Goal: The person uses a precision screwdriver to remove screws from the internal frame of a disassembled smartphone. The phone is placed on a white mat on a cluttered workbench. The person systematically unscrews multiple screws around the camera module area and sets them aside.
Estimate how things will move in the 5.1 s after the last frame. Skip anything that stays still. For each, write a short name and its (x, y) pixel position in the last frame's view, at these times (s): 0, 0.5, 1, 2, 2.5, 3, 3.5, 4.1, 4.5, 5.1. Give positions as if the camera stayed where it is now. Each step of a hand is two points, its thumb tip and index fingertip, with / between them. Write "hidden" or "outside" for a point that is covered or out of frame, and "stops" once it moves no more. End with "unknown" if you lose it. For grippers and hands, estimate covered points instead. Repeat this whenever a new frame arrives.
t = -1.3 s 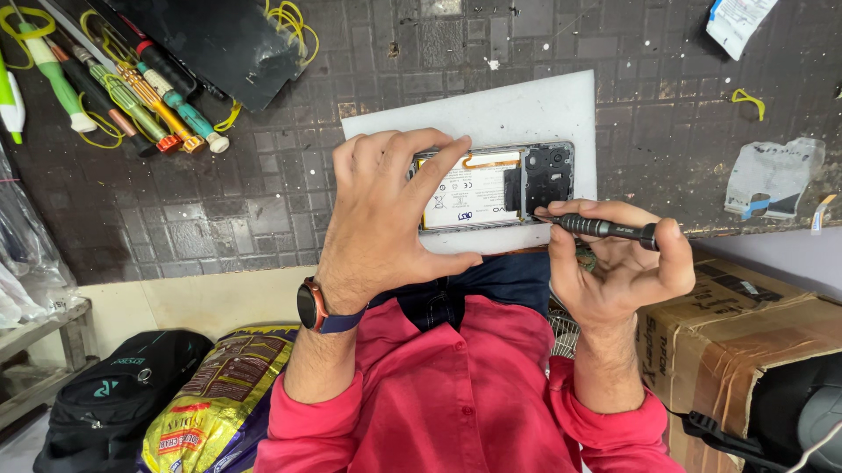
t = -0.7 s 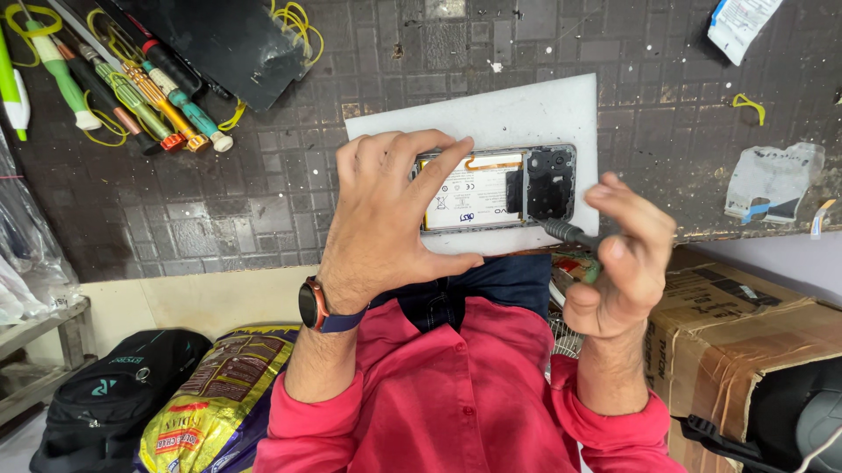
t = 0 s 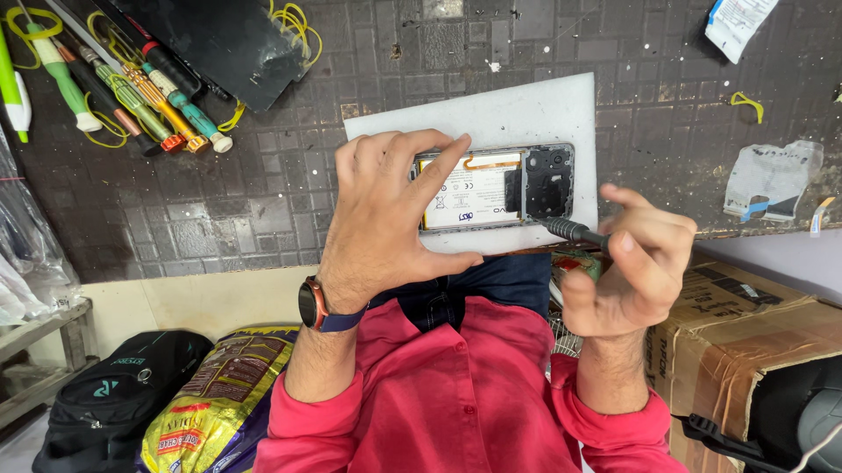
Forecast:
dark gray metal precision screwdriver: (581, 234) (572, 241) (581, 241) (579, 243) (579, 255) (636, 235) (563, 49) (598, 37) (688, 138) (669, 140)
left hand: (474, 259)/(465, 139) (474, 261)/(465, 141) (474, 261)/(465, 140) (474, 261)/(466, 140) (477, 264)/(467, 142) (465, 267)/(472, 155) (472, 257)/(472, 177) (471, 253)/(472, 179) (466, 248)/(466, 188) (462, 251)/(464, 193)
right hand: (565, 264)/(619, 231) (547, 235)/(611, 247) (559, 240)/(627, 248) (556, 240)/(622, 241) (553, 241)/(617, 263) (594, 220)/(703, 235) (544, 54)/(596, 29) (575, 37)/(643, 5) (656, 131)/(751, 106) (633, 140)/(731, 111)

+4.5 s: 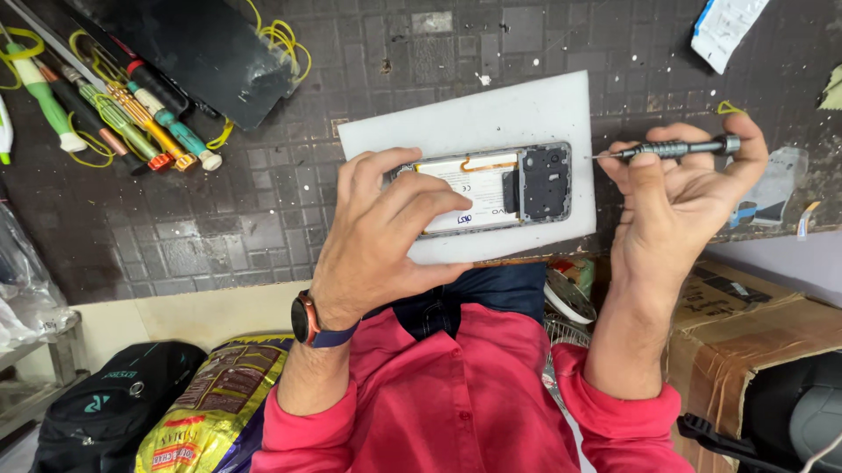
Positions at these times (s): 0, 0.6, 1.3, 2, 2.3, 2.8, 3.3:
dark gray metal precision screwdriver: (672, 148) (655, 150) (652, 151) (656, 154) (661, 163) (656, 177) (619, 179)
right hand: (641, 143)/(731, 117) (620, 151)/(712, 122) (619, 153)/(711, 122) (620, 154)/(714, 130) (620, 171)/(727, 151) (616, 170)/(728, 176) (598, 178)/(671, 164)

